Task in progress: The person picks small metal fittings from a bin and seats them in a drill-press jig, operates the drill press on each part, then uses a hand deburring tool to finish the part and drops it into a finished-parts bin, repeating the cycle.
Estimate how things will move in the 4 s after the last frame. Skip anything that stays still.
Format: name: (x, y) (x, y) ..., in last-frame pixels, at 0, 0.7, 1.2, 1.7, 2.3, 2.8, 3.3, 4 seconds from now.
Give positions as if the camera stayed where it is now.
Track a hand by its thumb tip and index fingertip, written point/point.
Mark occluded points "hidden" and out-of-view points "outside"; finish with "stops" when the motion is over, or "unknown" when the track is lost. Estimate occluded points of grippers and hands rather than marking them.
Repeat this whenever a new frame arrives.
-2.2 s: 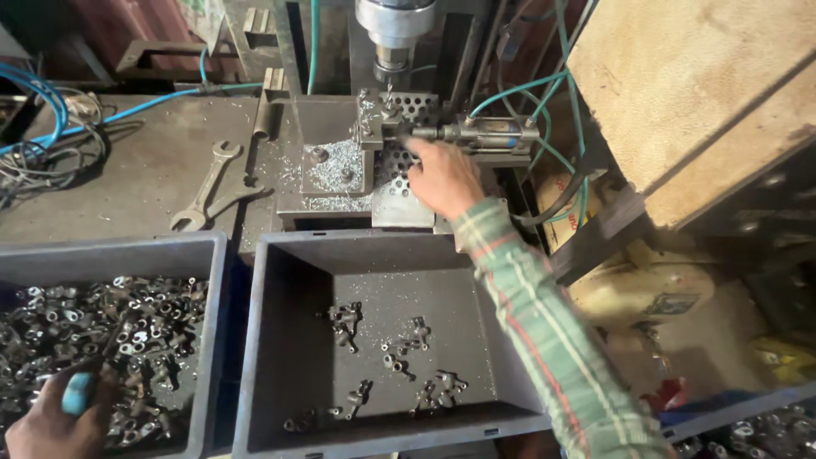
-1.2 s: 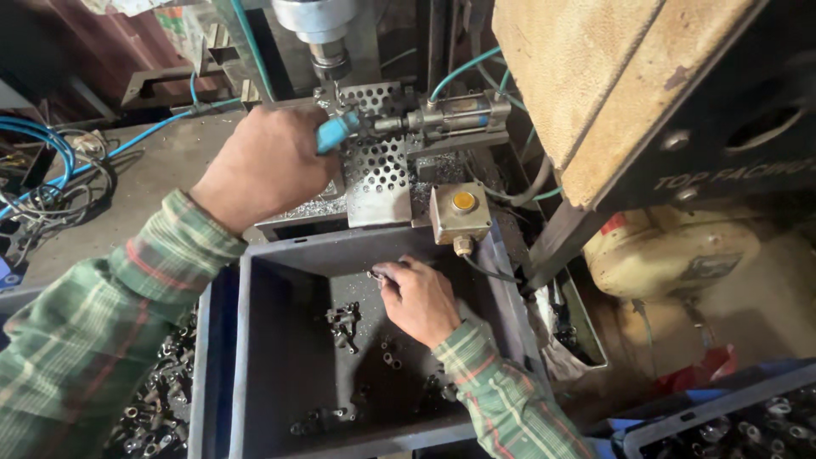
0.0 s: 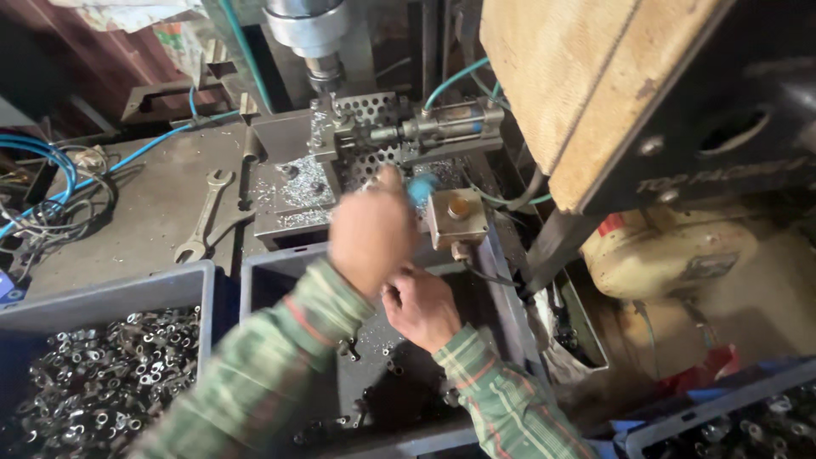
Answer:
blue-handled rod tool: (418, 191) (392, 167) (384, 227) (341, 304) (153, 422) (163, 421) (166, 416) (7, 458)
small metal fitting: (390, 288) (385, 285) (384, 295) (378, 289) (367, 164) (360, 150) (333, 139) (333, 139)
left hand: (402, 213)/(388, 187) (377, 181)/(369, 172) (367, 242)/(360, 231) (338, 314)/(331, 288) (173, 417)/(160, 409) (179, 415)/(166, 410) (186, 412)/(162, 426) (3, 444)/(16, 435)
right hand: (385, 288)/(385, 275) (390, 288)/(388, 278) (388, 296)/(396, 293) (397, 290)/(391, 278) (381, 157)/(385, 146) (375, 140)/(378, 138) (450, 206)/(466, 199) (356, 288)/(362, 269)

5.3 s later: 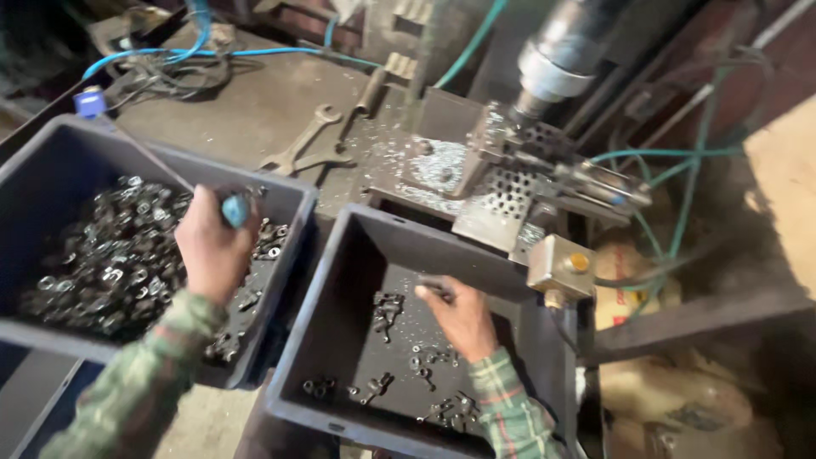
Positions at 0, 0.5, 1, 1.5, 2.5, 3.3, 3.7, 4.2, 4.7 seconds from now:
blue-handled rod tool: (227, 208) (417, 299) (394, 274) (394, 276) (517, 155) (518, 150) (518, 145) (359, 184) (168, 286)
small metal fitting: (255, 195) (452, 266) (458, 267) (459, 264) (469, 261) (473, 261) (478, 256) (490, 242) (503, 149)
left hand: (261, 203)/(234, 201) (417, 305)/(424, 283) (401, 283)/(386, 217) (402, 285)/(394, 227) (524, 175)/(500, 171) (525, 170)/(500, 165) (522, 166)/(497, 160) (379, 207)/(382, 193) (201, 283)/(187, 263)
right hand: (419, 290)/(420, 280) (457, 272)/(444, 266) (456, 276)/(447, 267) (458, 275)/(449, 266) (464, 276)/(463, 260) (469, 274)/(470, 258) (475, 268)/(480, 253) (493, 249)/(498, 233) (510, 154)/(515, 148)

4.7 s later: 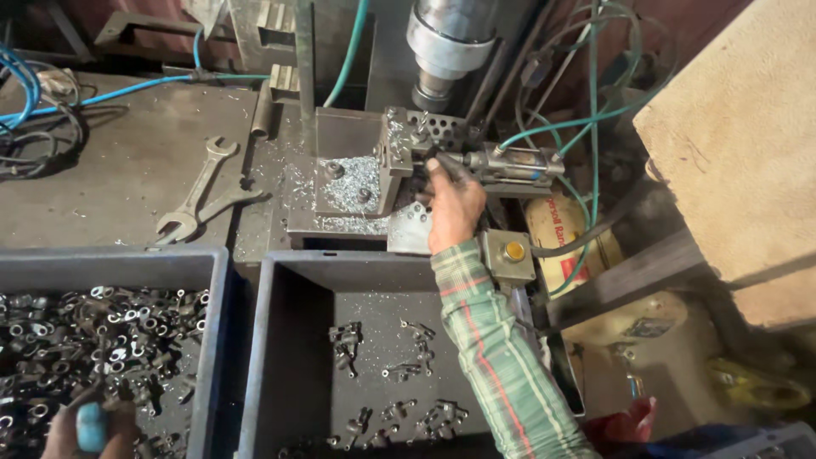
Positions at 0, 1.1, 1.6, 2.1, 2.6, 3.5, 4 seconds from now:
blue-handled rod tool: (92, 418) (116, 405) (90, 367) (64, 328) (40, 316) (296, 353) (340, 347)
small metal fitting: hidden hidden hidden hidden hidden (343, 312) (420, 313)
left hand: (133, 399)/(107, 382) (158, 421)/(145, 408) (62, 337)/(47, 331) (57, 315)/(50, 313) (55, 317)/(46, 315) (334, 331)/(310, 327) (365, 359)/(326, 291)
right hand: (431, 164)/(434, 156) (504, 282)/(528, 255) (503, 351)/(516, 329) (493, 347)/(497, 332) (499, 351)/(502, 335) (427, 352)/(422, 323) (428, 333)/(431, 304)

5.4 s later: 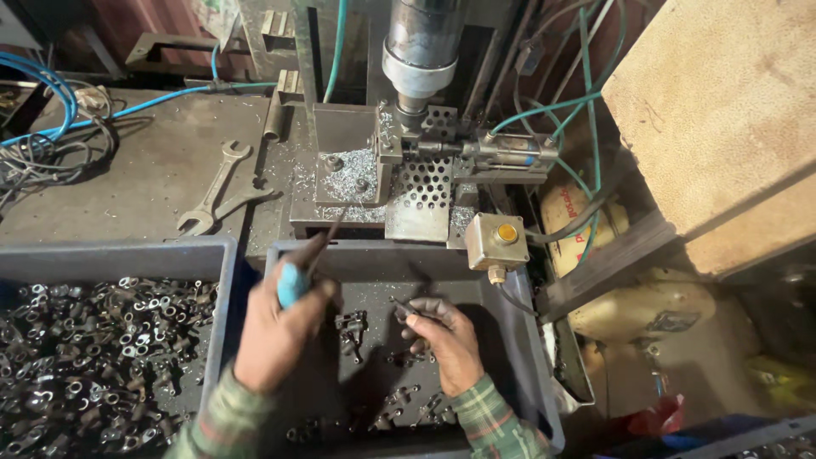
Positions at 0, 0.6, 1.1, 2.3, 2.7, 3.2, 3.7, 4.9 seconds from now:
blue-handled rod tool: (297, 275) (281, 116) (401, 148) (136, 399) (148, 388) (148, 389) (151, 387) (107, 299)
small metal fitting: (408, 312) (411, 308) (413, 309) (418, 168) (418, 154) (409, 148) stops
left hand: (325, 290)/(319, 243) (305, 138)/(307, 141) (405, 167)/(387, 161) (166, 391)/(139, 372) (174, 387)/(147, 362) (173, 387)/(147, 362) (173, 385)/(153, 366) (117, 301)/(105, 298)
right hand: (414, 320)/(413, 309) (419, 317)/(417, 306) (420, 318)/(418, 307) (428, 171)/(432, 163) (437, 156)/(440, 149) (419, 158)/(420, 153) (486, 244)/(503, 226) (449, 291)/(454, 275)

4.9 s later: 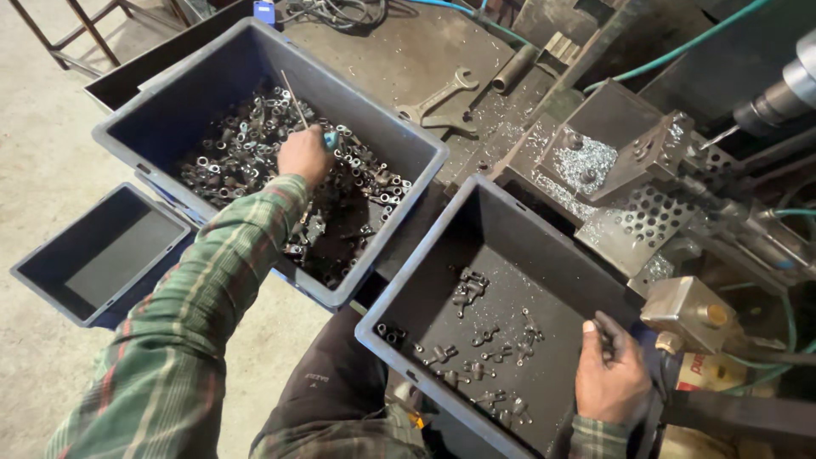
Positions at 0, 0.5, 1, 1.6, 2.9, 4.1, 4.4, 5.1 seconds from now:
blue-handled rod tool: (324, 136) (326, 147) (320, 133) (492, 309) (480, 291) (690, 195) (726, 187) (625, 173)
small metal fitting: hidden hidden (376, 143) (541, 308) (565, 299) (578, 301) (583, 303) (598, 296)
left hand: (329, 143)/(322, 135) (339, 154)/(332, 139) (354, 150)/(342, 146) (484, 325)/(504, 305) (489, 299)/(494, 269) (682, 205)/(673, 183) (697, 192)/(687, 177) (631, 195)/(617, 175)
right hand: (590, 325)/(603, 316) (587, 329)/(600, 319) (568, 326)/(582, 311) (514, 302)/(513, 290) (533, 303)/(533, 287) (537, 302)/(544, 290) (538, 301)/(546, 287) (556, 301)/(564, 285)

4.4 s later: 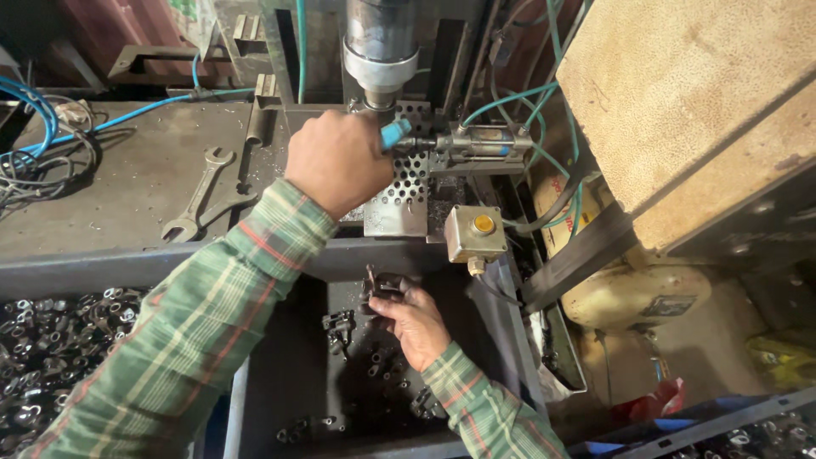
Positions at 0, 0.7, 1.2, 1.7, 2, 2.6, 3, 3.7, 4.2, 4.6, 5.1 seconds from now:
blue-handled rod tool: (393, 134) (322, 172) (106, 389) (102, 403) (101, 403) (101, 401) (44, 403) (79, 286) (105, 289) (153, 283) (350, 303)
small metal fitting: (379, 288) (378, 278) (383, 173) (376, 151) (371, 141) stops
small metal fitting: hidden hidden hidden hidden hidden hidden hidden hidden hidden (185, 273) (380, 291)
left hand: (376, 152)/(367, 144) (339, 185)/(321, 176) (139, 376)/(121, 363) (131, 392)/(112, 388) (133, 391)/(115, 386) (132, 396)/(121, 392) (71, 376)/(75, 363) (101, 288)/(65, 283) (112, 296)/(86, 287) (190, 285)/(155, 281) (370, 313)/(358, 297)
right hand: (375, 300)/(375, 282) (384, 290)/(384, 271) (398, 168)/(401, 154) (399, 141)/(404, 141) (396, 155)/(397, 153) (459, 220)/(477, 217) (441, 257)/(452, 240) (409, 280)/(408, 266) (408, 281)/(408, 267) (400, 298)/(399, 278) (394, 312)/(385, 292)

